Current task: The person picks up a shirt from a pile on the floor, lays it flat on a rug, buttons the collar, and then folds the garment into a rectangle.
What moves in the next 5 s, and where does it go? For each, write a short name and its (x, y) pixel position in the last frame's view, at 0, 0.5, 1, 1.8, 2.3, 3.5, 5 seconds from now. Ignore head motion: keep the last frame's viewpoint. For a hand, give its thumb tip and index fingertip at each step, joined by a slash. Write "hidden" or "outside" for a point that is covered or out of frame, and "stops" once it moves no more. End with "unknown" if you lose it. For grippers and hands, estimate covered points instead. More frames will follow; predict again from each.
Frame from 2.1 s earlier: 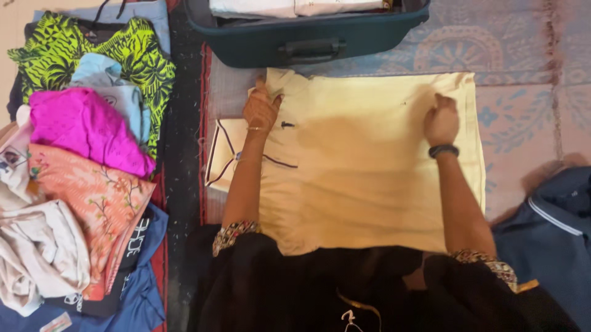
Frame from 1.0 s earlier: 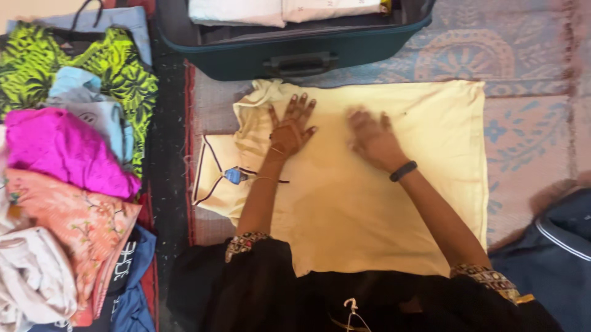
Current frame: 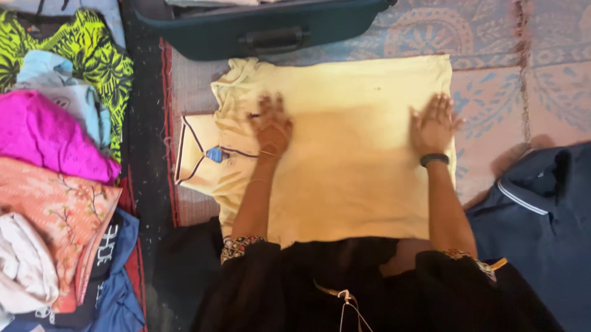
left hand: (295, 121)/(283, 95) (300, 180)/(287, 156) (305, 201)/(289, 176) (222, 190)/(197, 172) (268, 196)/(252, 172) (315, 206)/(306, 180) (315, 202)/(305, 177)
right hand: (407, 114)/(430, 95) (400, 157)/(422, 138) (342, 183)/(352, 160) (331, 195)/(346, 172) (339, 197)/(349, 173) (414, 191)/(437, 172) (362, 184)/(366, 160)

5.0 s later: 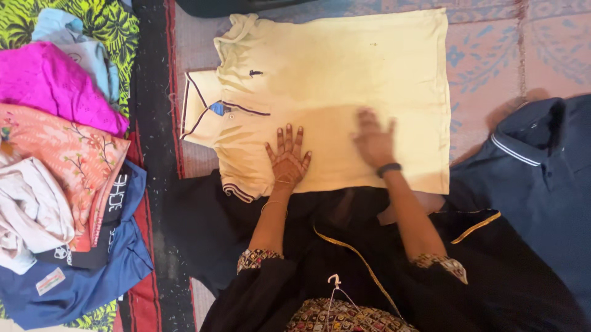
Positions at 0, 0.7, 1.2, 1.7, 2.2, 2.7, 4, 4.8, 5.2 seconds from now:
pale yellow polo shirt: (328, 106) (328, 106) (328, 106) (321, 113) (317, 115) (311, 116) (312, 114) (318, 113) (319, 112)
left hand: (309, 153)/(300, 128) (348, 175)/(346, 145) (253, 144)/(252, 137) (259, 135)/(262, 128) (260, 135)/(264, 129) (262, 132)/(263, 132) (267, 129)/(266, 130) (273, 125)/(276, 129) (271, 124)/(276, 129)
right hand: (355, 136)/(360, 112) (406, 131)/(427, 110) (403, 132)/(421, 110) (253, 126)/(251, 121) (255, 120)/(254, 118) (254, 128)/(252, 123) (253, 127)/(251, 121) (255, 126)/(250, 120) (258, 125)/(256, 120)

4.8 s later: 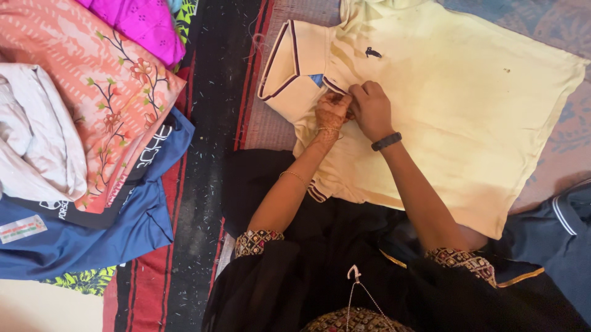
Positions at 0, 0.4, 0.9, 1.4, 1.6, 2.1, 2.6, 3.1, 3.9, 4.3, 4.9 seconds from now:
left hand: (350, 96)/(348, 100) (350, 94)/(349, 100) (350, 97)/(350, 97) (352, 99)/(350, 95) (353, 100)/(350, 95) (352, 98)/(349, 94) (357, 96)/(348, 89) (330, 91)/(330, 87) (332, 86)/(328, 80) (333, 83)/(327, 77) (329, 78)/(330, 74)
right hand: (352, 101)/(352, 92) (355, 99)/(357, 94) (362, 90)/(360, 87) (358, 92)/(359, 91) (359, 92)/(360, 93) (359, 92)/(358, 91) (359, 93)/(359, 91) (352, 92)/(350, 77) (336, 80)/(336, 77) (342, 73)/(342, 70) (345, 72)/(343, 70)

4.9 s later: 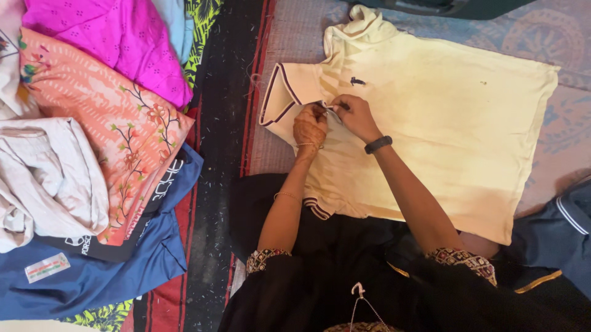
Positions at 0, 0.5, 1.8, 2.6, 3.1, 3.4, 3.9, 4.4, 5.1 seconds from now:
left hand: (322, 113)/(322, 110) (323, 112)/(322, 110) (326, 110)/(316, 107) (330, 110)/(319, 104) (327, 110)/(312, 103) (322, 113)/(316, 102) (313, 110)/(313, 92) (315, 116)/(327, 106) (321, 124)/(331, 95)
right hand: (335, 107)/(333, 106) (328, 116)/(331, 108) (327, 118)/(327, 109) (334, 110)/(336, 108) (330, 118)/(331, 108) (327, 116)/(330, 110) (329, 120)/(324, 113) (329, 123)/(328, 115) (331, 117)/(332, 108)

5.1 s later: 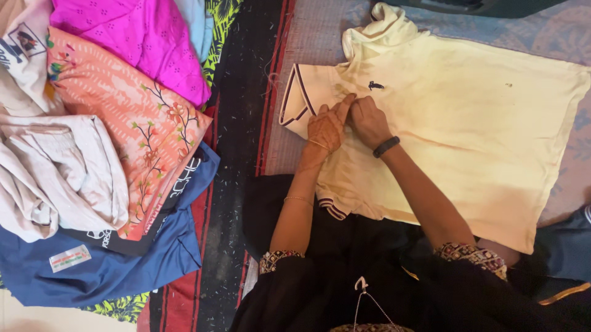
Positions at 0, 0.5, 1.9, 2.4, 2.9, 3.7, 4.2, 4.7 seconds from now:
pale yellow polo shirt: (439, 129) (438, 128) (471, 158) outside outside (464, 130) (444, 126) (429, 119)
left hand: (340, 123)/(350, 93) (342, 123)/(350, 95) (304, 161)/(300, 158) outside (211, 213)/(175, 193) outside outside (327, 224)/(339, 194)
right hand: (349, 115)/(351, 106) (348, 136)/(347, 124) outside unknown

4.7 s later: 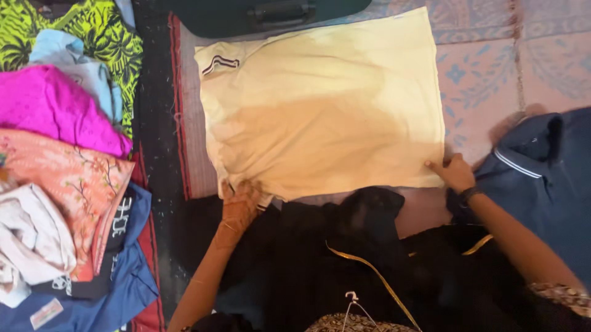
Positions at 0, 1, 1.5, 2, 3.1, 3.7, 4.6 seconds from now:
pale yellow polo shirt: (325, 113) (340, 130) (338, 131) (337, 131) (339, 139) (344, 127) (317, 127)
left hand: (261, 208)/(261, 182) (220, 147)/(214, 150) (222, 137)/(219, 137) (200, 146)/(196, 147) (210, 159)/(188, 148) (262, 155)/(246, 130) (211, 41)/(205, 43)
right hand: (426, 162)/(452, 161) (402, 171)/(410, 150) (290, 195)/(285, 170) (289, 196)/(286, 172) (287, 202)/(284, 177) (308, 188)/(300, 166) (422, 25)/(419, 17)

